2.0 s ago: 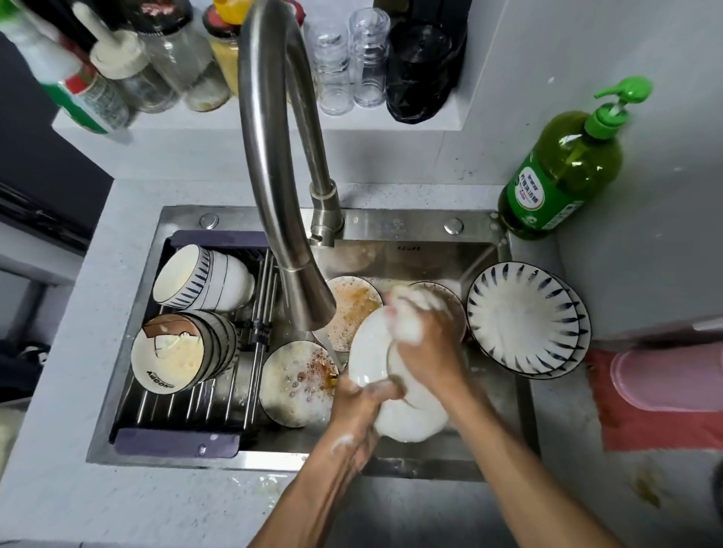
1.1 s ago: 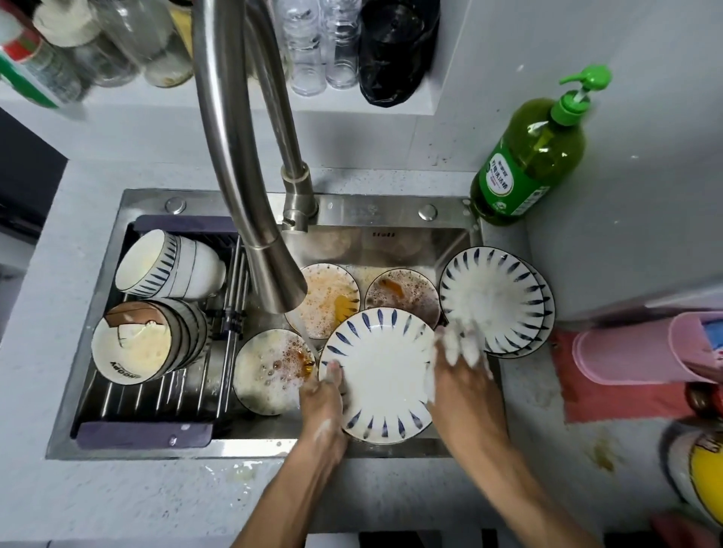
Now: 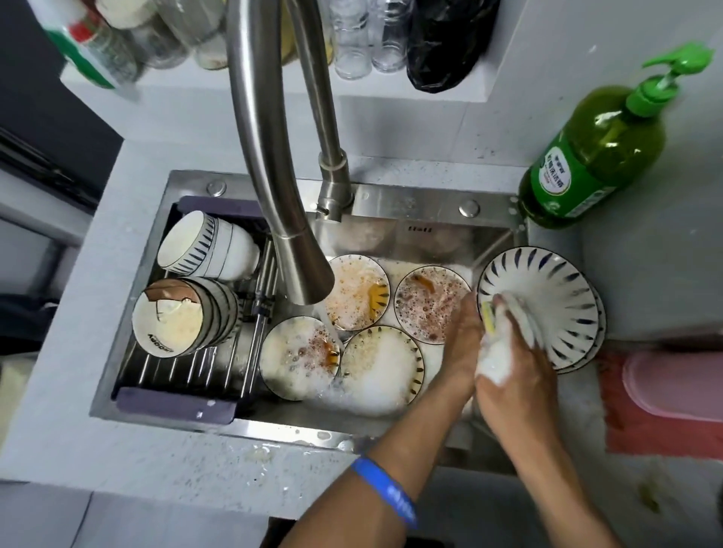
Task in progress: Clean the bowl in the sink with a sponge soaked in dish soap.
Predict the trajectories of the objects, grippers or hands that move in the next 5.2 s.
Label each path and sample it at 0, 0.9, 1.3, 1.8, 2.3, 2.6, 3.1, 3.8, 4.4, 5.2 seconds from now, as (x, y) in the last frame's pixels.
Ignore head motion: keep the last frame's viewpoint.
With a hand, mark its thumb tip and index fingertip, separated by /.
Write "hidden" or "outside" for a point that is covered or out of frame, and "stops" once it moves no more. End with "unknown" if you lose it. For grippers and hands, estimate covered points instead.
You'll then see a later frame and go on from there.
yellow-green soapy sponge: (494, 322) (436, 384) (407, 354) (404, 353) (377, 349) (367, 368) (362, 331) (441, 369) (470, 353) (405, 339)
shallow white bowl with blue strokes: (381, 367) (403, 350) (394, 364) (409, 415) (391, 388) (346, 372) (354, 355) (391, 349) (402, 350) (402, 338)
left hand: (486, 308)/(487, 308) (376, 366)/(379, 359) (359, 358)/(365, 353) (357, 356)/(370, 366) (352, 336)/(374, 360) (349, 334)/(367, 363) (337, 319)/(360, 339) (360, 351)/(339, 315) (400, 397)/(388, 340) (411, 384)/(400, 349)
right hand: (493, 350)/(500, 302) (446, 379)/(442, 355) (398, 384)/(396, 345) (408, 390)/(396, 338) (387, 404)/(378, 337) (377, 403)/(370, 334) (369, 377)/(360, 317) (416, 364)/(430, 351) (451, 349)/(447, 335) (418, 311)/(417, 281)

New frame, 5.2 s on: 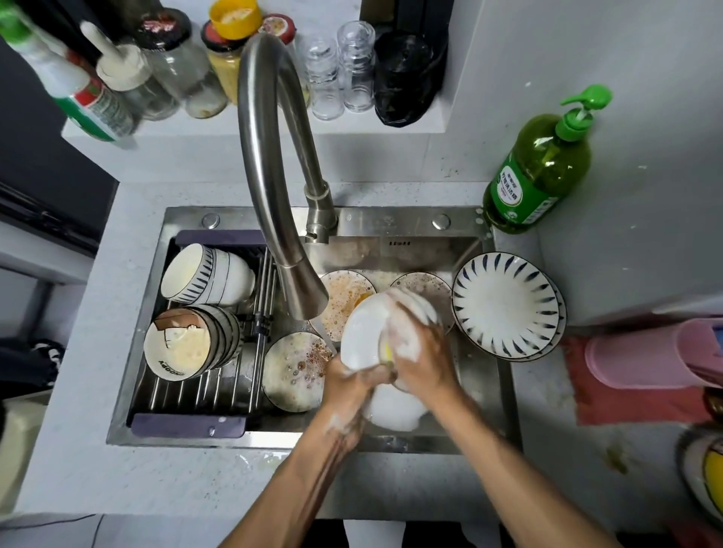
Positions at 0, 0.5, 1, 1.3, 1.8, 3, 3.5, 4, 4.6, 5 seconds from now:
yellow-green soapy sponge: (392, 342) (391, 342) (437, 371) (475, 360) (460, 317) (393, 363) (390, 361) (402, 376) (391, 369) (383, 348)
shallow white bowl with blue strokes: (387, 339) (393, 343) (381, 360) (409, 364) (453, 333) (510, 306) stops
shallow white bowl with blue strokes: (298, 372) (298, 372) (298, 372) (298, 372) (298, 372) (298, 372) (298, 372) (303, 368) (365, 353) (387, 338)
left hand: (401, 380)/(388, 351) (396, 377)/(389, 355) (368, 407)/(394, 373) (389, 414)/(366, 352) (409, 327)/(425, 327) (281, 289)/(285, 291) unknown
right hand: (401, 317)/(398, 291) (387, 358)/(374, 328) (402, 328)/(408, 328) (454, 357)/(448, 342) (447, 360)/(443, 298) (390, 377)/(389, 354) (393, 378)/(388, 352) (404, 391)/(399, 368) (386, 382)/(385, 362) (386, 369)/(376, 341)

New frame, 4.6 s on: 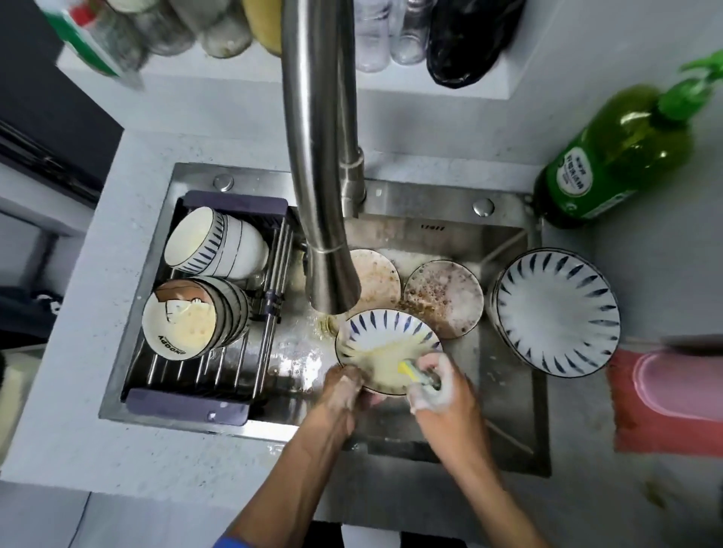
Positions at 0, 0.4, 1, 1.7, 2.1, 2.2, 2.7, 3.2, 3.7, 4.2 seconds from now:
yellow-green soapy sponge: (417, 374) (407, 346) (410, 333) (396, 339) (395, 353) (420, 355) (454, 356) (467, 355) (417, 299) (415, 308)
shallow white bowl with blue strokes: (387, 351) (417, 339) (430, 362) (441, 363) (421, 351) (416, 363) (392, 356) (403, 360) (400, 324) (410, 365)
left hand: (360, 376)/(374, 368) (376, 343)/(379, 311) (378, 337)/(376, 318) (379, 332)/(387, 319) (367, 335)/(368, 315) (358, 337)/(358, 318) (359, 375)/(329, 353) (399, 426)/(401, 366) (417, 367)/(408, 335) (420, 381)/(413, 355)
right hand: (410, 388)/(410, 365) (408, 370)/(399, 337) (410, 363)/(402, 320) (399, 372)/(386, 326) (406, 388)/(395, 331) (412, 388)/(405, 325) (432, 363)/(450, 339) (454, 360)/(445, 355) (417, 303)/(424, 276) (400, 337)/(391, 300)

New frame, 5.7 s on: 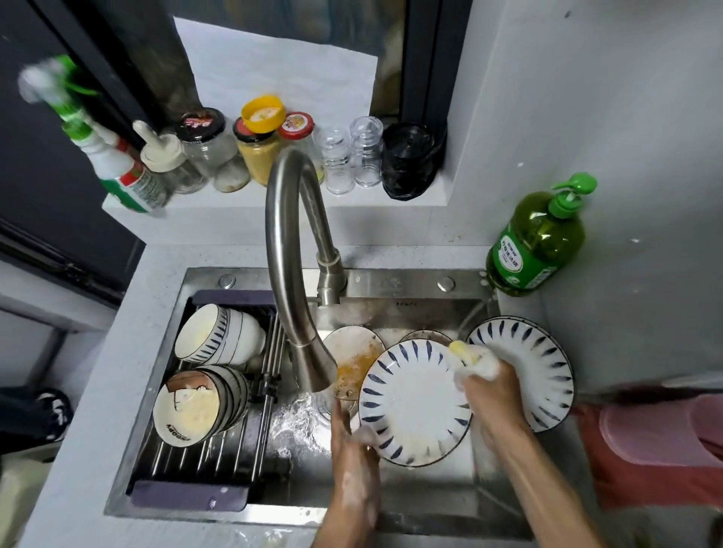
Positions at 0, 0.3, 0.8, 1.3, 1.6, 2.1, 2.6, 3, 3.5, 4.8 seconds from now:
yellow-green soapy sponge: (467, 356) (436, 393) (437, 384) (508, 387) (474, 385) (412, 434) (424, 466) (399, 438) (414, 427) (387, 405)
shallow white bowl with blue strokes: (415, 401) (408, 406) (452, 385) (515, 361) (520, 369) stops
shallow white bowl with blue strokes: (352, 358) (352, 358) (352, 358) (352, 358) (352, 358) (349, 361) (368, 383) (388, 432) (392, 422) (406, 416)
left hand: (391, 433)/(363, 397) (372, 407)/(376, 404) (416, 403)/(388, 378) (474, 375)/(453, 351) (452, 376)/(445, 362) (336, 389)/(340, 379) (373, 418)/(372, 409) (371, 448)/(383, 444) (358, 408)/(374, 410) (355, 398)/(371, 394)
right hand: (456, 378)/(446, 353) (420, 425)/(406, 371) (437, 411)/(426, 362) (515, 402)/(513, 365) (477, 402)/(470, 365) (419, 437)/(411, 408) (429, 482)/(407, 443) (401, 447)/(389, 425) (416, 443)/(397, 392) (385, 444)/(378, 389)

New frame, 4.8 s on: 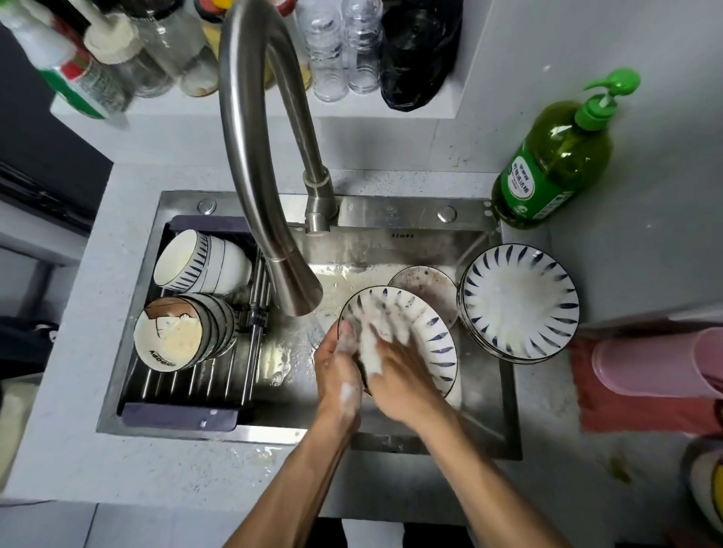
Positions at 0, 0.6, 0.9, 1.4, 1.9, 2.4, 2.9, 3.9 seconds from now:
yellow-green soapy sponge: (378, 333) (352, 331) (427, 321) (436, 311) (438, 325) (419, 385) (447, 325) (369, 321)
shallow white bowl with blue strokes: (398, 343) (388, 338) (375, 332) (372, 336) (369, 339) (369, 358) (393, 344) (373, 309)
left hand: (345, 325)/(362, 322) (333, 324)/(349, 321) (340, 343)/(335, 328) (337, 352)/(319, 330) (336, 351)/(321, 335) (333, 350)/(329, 340) (363, 399)/(382, 347) (391, 350)/(385, 331)
right hand: (375, 371)/(369, 317) (363, 366)/(352, 320) (395, 369)/(430, 315) (410, 361)/(439, 322) (408, 373)/(443, 324) (409, 366)/(409, 354) (441, 321)/(431, 323) (379, 312)/(365, 273)

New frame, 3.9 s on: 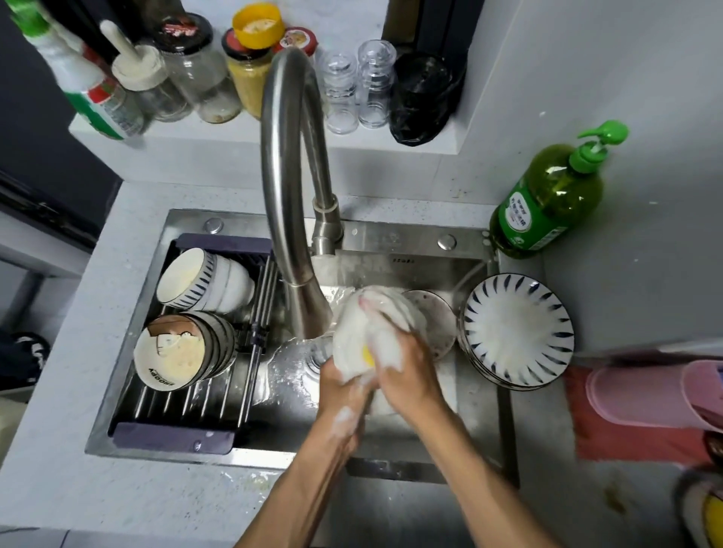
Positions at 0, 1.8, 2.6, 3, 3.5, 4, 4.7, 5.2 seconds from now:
yellow-green soapy sponge: (373, 345) (424, 420) (396, 377) (390, 385) (367, 388) (368, 373) (437, 389) (428, 373)
shallow white bowl with blue strokes: (378, 333) (530, 340) stops
shallow white bowl with blue strokes: (433, 320) (422, 316) (376, 375) (380, 383) (389, 377) (391, 369) (377, 377) (375, 355)
left hand: (395, 375)/(389, 355) (399, 335)/(404, 335) (339, 365)/(357, 367) (343, 350)/(362, 357) (345, 357)/(362, 360) (345, 354)/(368, 365) (339, 368)/(342, 363) (361, 404)/(384, 367)
right hand: (383, 336)/(369, 298) (426, 396)/(416, 396) (378, 393)/(375, 368) (405, 407)/(388, 368) (391, 391)/(375, 343) (370, 395)/(352, 359) (406, 376)/(414, 377) (420, 334)/(410, 337)

